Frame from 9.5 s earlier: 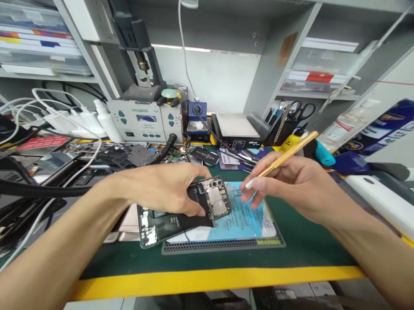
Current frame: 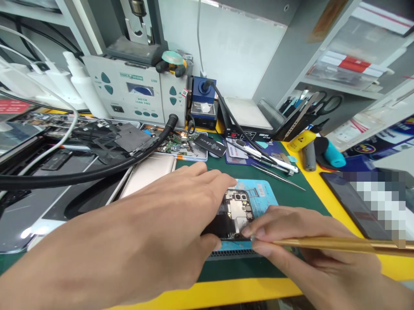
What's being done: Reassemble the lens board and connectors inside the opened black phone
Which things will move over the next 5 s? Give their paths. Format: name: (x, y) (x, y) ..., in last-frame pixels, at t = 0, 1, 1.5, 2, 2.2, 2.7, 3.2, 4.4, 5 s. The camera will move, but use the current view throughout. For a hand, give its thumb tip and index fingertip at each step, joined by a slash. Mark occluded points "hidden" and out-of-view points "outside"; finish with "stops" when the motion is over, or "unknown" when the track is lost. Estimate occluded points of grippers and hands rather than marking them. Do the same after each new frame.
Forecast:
opened black phone: hidden (218, 216) (220, 206) (254, 194) (261, 191) (273, 249) (274, 265) (260, 262) (251, 256)
gold-handled precision knife: (330, 245) (374, 185) (358, 161) (324, 173) (333, 172) (338, 182) (330, 188) (336, 185) (331, 181)
right hand: (257, 249)/(252, 241) (299, 202)/(301, 202) (325, 173)/(312, 195) (291, 196)/(305, 215) (306, 186)/(318, 211) (310, 222)/(324, 230) (307, 241)/(302, 245) (288, 207)/(301, 228) (309, 204)/(298, 228)

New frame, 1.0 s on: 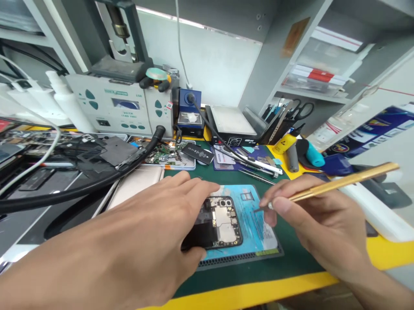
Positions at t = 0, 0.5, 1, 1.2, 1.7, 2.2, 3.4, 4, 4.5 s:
opened black phone: (202, 225) (204, 214) (231, 201) (237, 198) (243, 254) (244, 269) (235, 267) (226, 262) (227, 262)
gold-handled precision knife: (330, 186) (318, 164) (292, 177) (299, 175) (301, 185) (296, 191) (302, 188) (297, 184) (292, 190)
left hand: (203, 248)/(230, 199) (198, 238)/(222, 183) (223, 210)/(259, 156) (231, 212)/(250, 154) (290, 210)/(281, 225) (297, 222)/(283, 227) (286, 228)/(268, 227) (273, 216)/(260, 225) (282, 225)/(269, 209)
right hand: (274, 205)/(275, 205) (293, 176)/(285, 197) (262, 201)/(281, 217) (274, 190)/(292, 212) (274, 225)/(294, 230) (273, 243)/(276, 247) (261, 212)/(275, 230) (276, 207)/(273, 230) (259, 215)/(273, 242)

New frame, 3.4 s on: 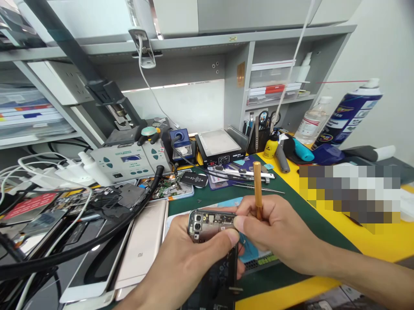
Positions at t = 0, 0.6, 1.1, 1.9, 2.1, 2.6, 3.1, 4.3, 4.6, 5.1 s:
opened black phone: (213, 269) (205, 265) (210, 267) (207, 273) (207, 274) (202, 275) (202, 274) (210, 269) (208, 271) (207, 265)
gold-handled precision knife: (258, 194) (251, 193) (256, 197) (253, 192) (253, 192) (251, 192) (254, 195) (257, 190) (255, 190) (252, 185)
left hand: (245, 229)/(243, 232) (235, 222)/(233, 232) (240, 228)/(243, 217) (242, 237)/(248, 225) (243, 237)/(247, 233) (242, 235)/(234, 246) (242, 238)/(240, 242) (241, 227)/(241, 215) (240, 226)/(244, 221) (234, 225)/(239, 213)
right hand: (229, 221)/(246, 234) (233, 215)/(245, 234) (235, 224)/(247, 243) (237, 228)/(243, 240) (239, 229)/(246, 240) (235, 231)/(246, 240) (235, 234)/(244, 238) (229, 230)/(240, 243) (232, 228)/(243, 232) (231, 218)/(243, 223)

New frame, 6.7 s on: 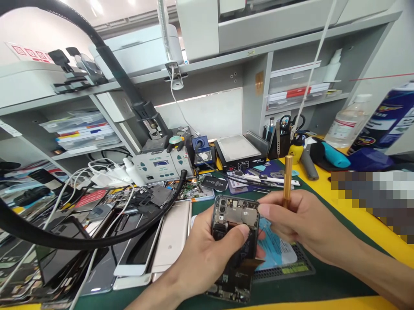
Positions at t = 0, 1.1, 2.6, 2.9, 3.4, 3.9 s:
opened black phone: (234, 250) (232, 252) (248, 254) (247, 254) (251, 253) (245, 240)
gold-handled precision knife: (287, 185) (280, 188) (288, 182) (286, 183) (283, 179) (278, 182)
left hand: (258, 225)/(256, 226) (245, 212)/(251, 218) (231, 211)/(221, 231) (230, 209)/(219, 229) (230, 213)/(243, 215) (243, 211)/(246, 210)
right hand: (258, 207)/(259, 217) (256, 208)/(260, 224) (259, 206)/(280, 218) (256, 209)/(278, 219) (255, 199)/(280, 210) (252, 199)/(265, 215)

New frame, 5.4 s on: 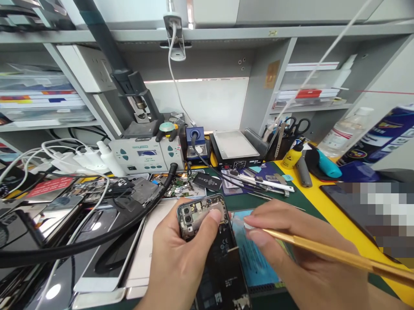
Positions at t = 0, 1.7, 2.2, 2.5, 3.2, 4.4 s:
gold-handled precision knife: (320, 250) hidden (275, 283) (269, 282) (279, 270) hidden
left hand: (222, 210)/(214, 218) (220, 219)/(212, 208) (221, 213)/(214, 216) (219, 212)/(208, 229) (218, 210)/(211, 222) (220, 215)/(217, 209)

